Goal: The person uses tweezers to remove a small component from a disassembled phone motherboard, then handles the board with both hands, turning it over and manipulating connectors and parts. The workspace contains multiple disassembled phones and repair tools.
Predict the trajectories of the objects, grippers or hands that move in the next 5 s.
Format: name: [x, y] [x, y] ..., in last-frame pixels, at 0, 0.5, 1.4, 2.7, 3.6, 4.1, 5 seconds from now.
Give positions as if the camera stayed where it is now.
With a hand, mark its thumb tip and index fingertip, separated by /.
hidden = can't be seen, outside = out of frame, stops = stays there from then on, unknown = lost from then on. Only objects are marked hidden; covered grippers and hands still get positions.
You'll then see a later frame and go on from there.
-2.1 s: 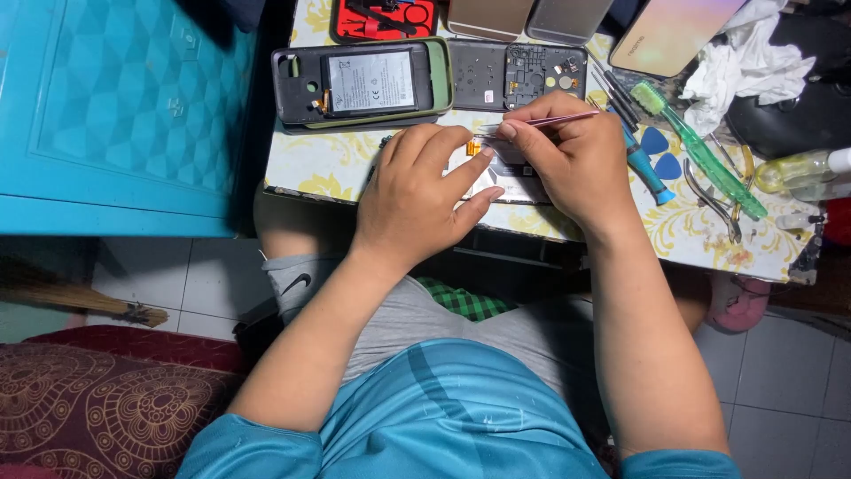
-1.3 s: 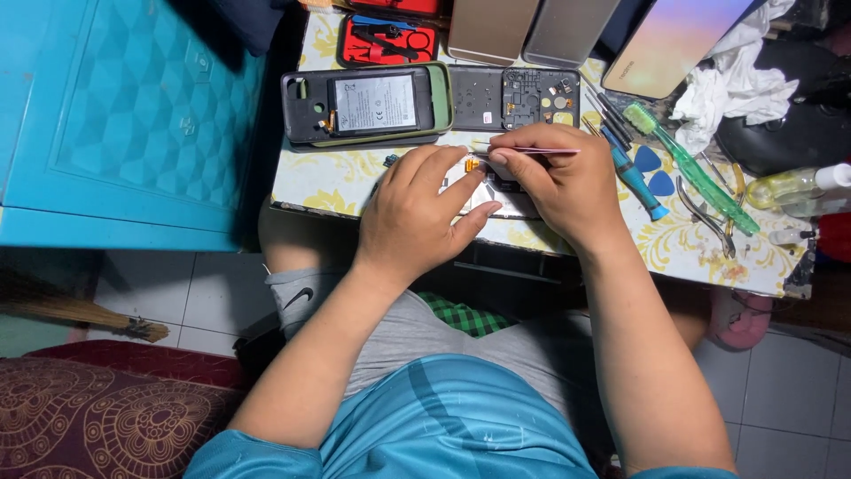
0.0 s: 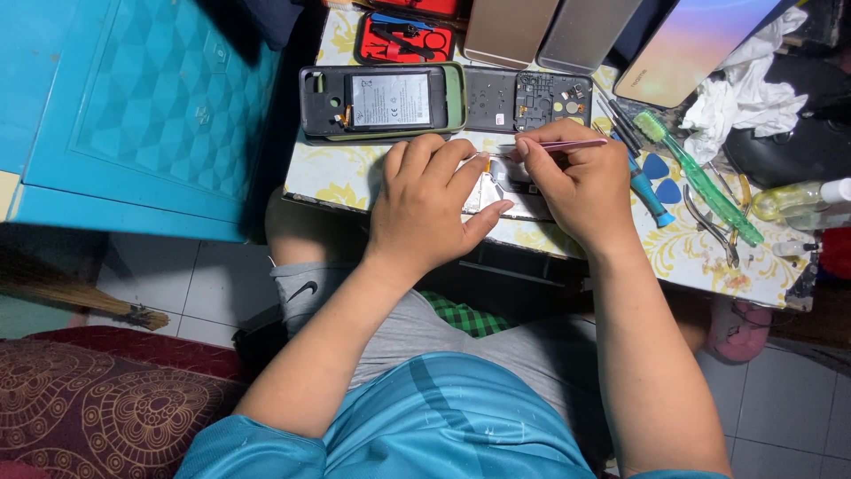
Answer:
pink tweezers: [551, 146] [546, 147] [539, 150] [555, 147] [558, 143] [563, 145] [574, 138]
left hand: [507, 201]/[484, 161] [507, 202]/[481, 162] [505, 199]/[477, 163] [508, 198]/[483, 162] [510, 198]/[482, 162] [509, 199]/[482, 163] [533, 209]/[508, 155]
right hand: [521, 139]/[516, 140] [518, 143]/[512, 139] [514, 144]/[507, 141] [530, 141]/[526, 143] [529, 139]/[522, 138] [532, 139]/[525, 138] [546, 138]/[542, 130]

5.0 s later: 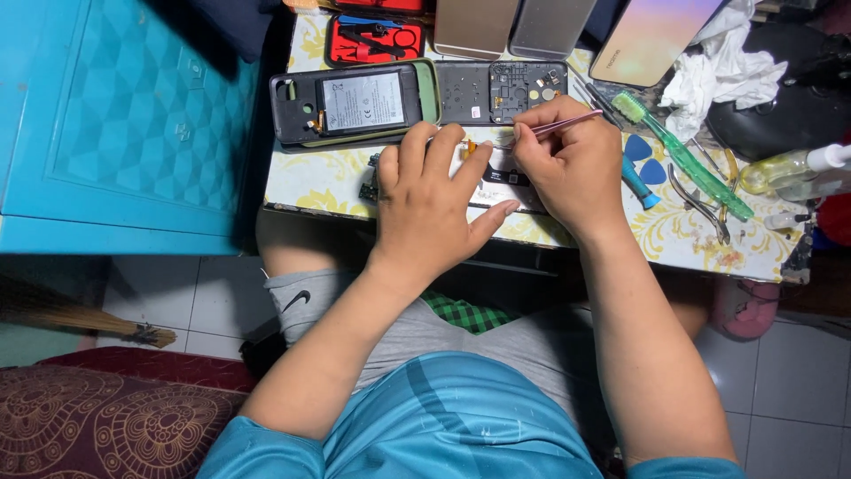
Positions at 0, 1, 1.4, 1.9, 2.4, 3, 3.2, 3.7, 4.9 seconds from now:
pink tweezers: [551, 126] [554, 127] [560, 130] [572, 139] [586, 138] [586, 136] [588, 136] [592, 138] [610, 151]
right hand: [523, 128]/[518, 121] [524, 128]/[519, 129] [527, 130]/[523, 128] [540, 135]/[536, 134] [555, 133]/[553, 134] [553, 132]/[550, 134] [555, 135]/[552, 133] [560, 134]/[555, 131] [581, 142]/[577, 140]

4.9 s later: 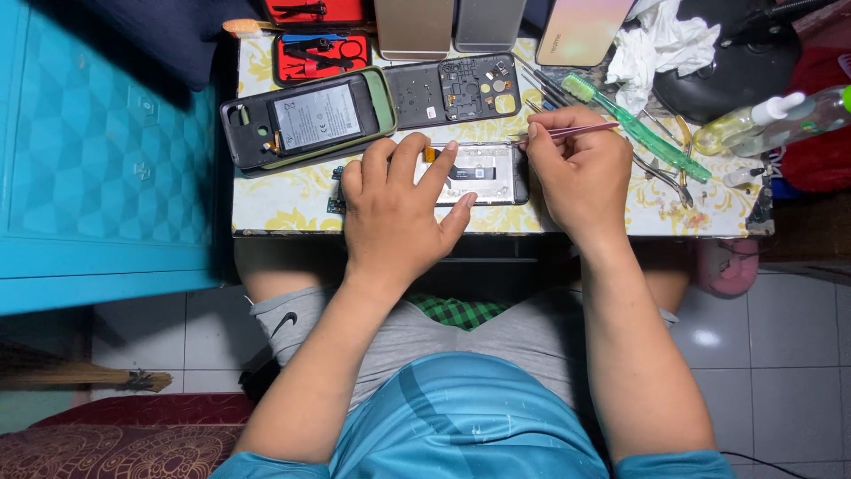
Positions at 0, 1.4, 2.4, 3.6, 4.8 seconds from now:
pink tweezers: [565, 132] hidden hidden [578, 154] [578, 154]
phone motherboard: [343, 190] [343, 190] [408, 180] [470, 161] [392, 203]
left hand: [469, 195]/[452, 147] [369, 221]/[325, 187] [384, 149]/[363, 122] [456, 197]/[430, 149] [397, 208]/[395, 173]
right hand: [536, 127]/[532, 125] [468, 205]/[490, 143] [523, 130]/[531, 115] [493, 176]/[498, 151] [499, 108]/[502, 100]

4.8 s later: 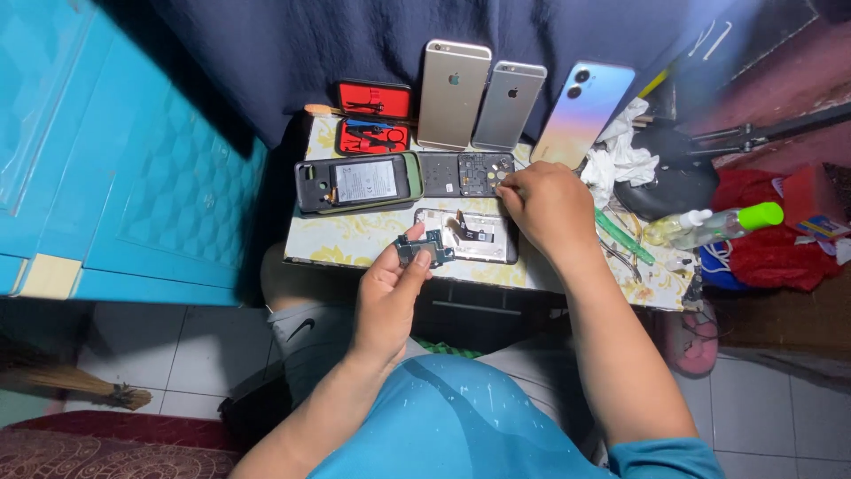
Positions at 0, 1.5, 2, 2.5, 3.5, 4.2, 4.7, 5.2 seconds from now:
phone motherboard: [424, 249] [457, 246] [453, 245] [450, 246] [445, 248] [449, 244] stops
left hand: [427, 253]/[427, 228] [460, 255]/[456, 221] [456, 255]/[455, 220] [461, 258]/[456, 225] [454, 260]/[449, 229] [447, 257]/[445, 219] [452, 267]/[456, 224] [456, 263]/[458, 224]
right hand: [504, 191]/[506, 185] [481, 250]/[481, 238] [480, 254]/[478, 243] [475, 257]/[474, 246] [473, 259]/[469, 250] [493, 246]/[493, 236] [483, 258]/[481, 248] [478, 258]/[477, 248]

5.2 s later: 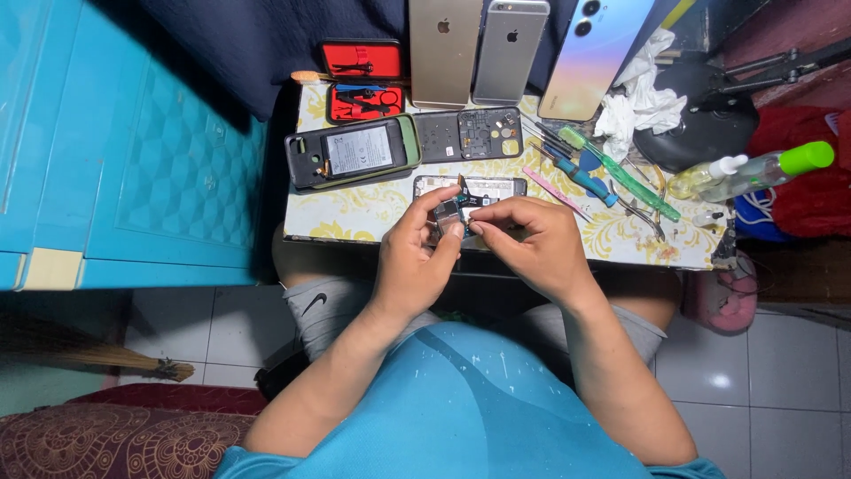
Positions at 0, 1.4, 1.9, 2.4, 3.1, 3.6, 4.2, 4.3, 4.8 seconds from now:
phone motherboard: [449, 217] [425, 219] [426, 221] [420, 229] [430, 233] stops
tiny camera module: [469, 220] [463, 196] [441, 224] [466, 214] [454, 221] stops
left hand: [453, 232]/[453, 190] [439, 228]/[430, 198] [437, 230]/[430, 201] [434, 229]/[414, 199] [444, 231]/[443, 214] [446, 227]/[441, 216] [443, 226]/[439, 217] [443, 226]/[439, 217] [450, 233]/[443, 224]
right hand: [476, 225]/[474, 215] [477, 200]/[465, 193] [452, 230]/[444, 222] [474, 217]/[472, 206] [463, 222]/[459, 214] [465, 222]/[459, 214] [457, 228]/[454, 220] stops

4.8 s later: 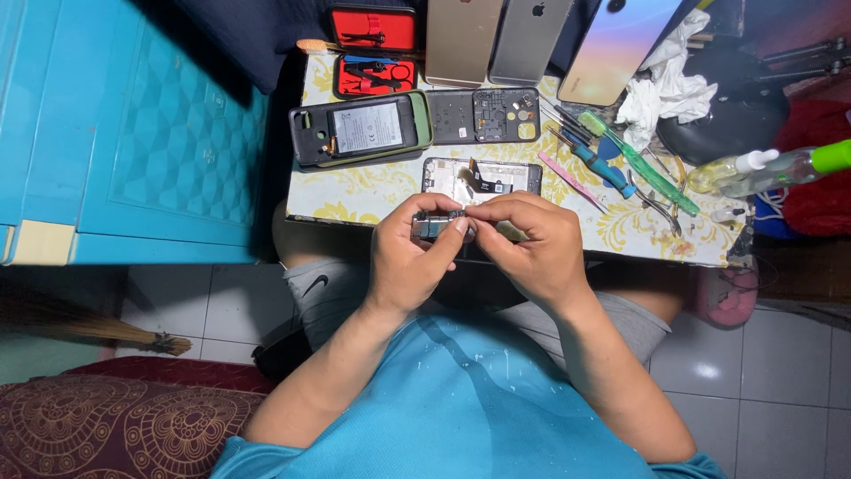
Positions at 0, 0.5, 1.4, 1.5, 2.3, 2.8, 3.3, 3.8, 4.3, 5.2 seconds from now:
phone motherboard: [441, 226] [445, 230] [448, 233] [448, 232] [444, 236] [444, 230] [449, 226] [441, 214] [460, 211] [412, 221]
tiny camera module: [464, 213] [468, 215] [473, 220] [474, 219] [469, 221] [466, 218] [472, 214] [479, 213] [487, 212] hidden
left hand: [465, 221]/[458, 210] [467, 220]/[462, 214] [473, 229]/[465, 218] [473, 230]/[465, 217] [467, 230]/[461, 219] [465, 224]/[459, 216] [469, 219]/[464, 212] [457, 210]/[455, 205] [476, 194]/[471, 191] [416, 206]/[414, 203]
right hand: [475, 221]/[472, 213] [480, 225]/[475, 216] [482, 228]/[481, 221] [483, 228]/[482, 224] [479, 230]/[477, 223] [477, 227]/[473, 221] [482, 224]/[481, 217] [488, 214]/[489, 200] [494, 214]/[489, 215] [537, 112]/[524, 104]

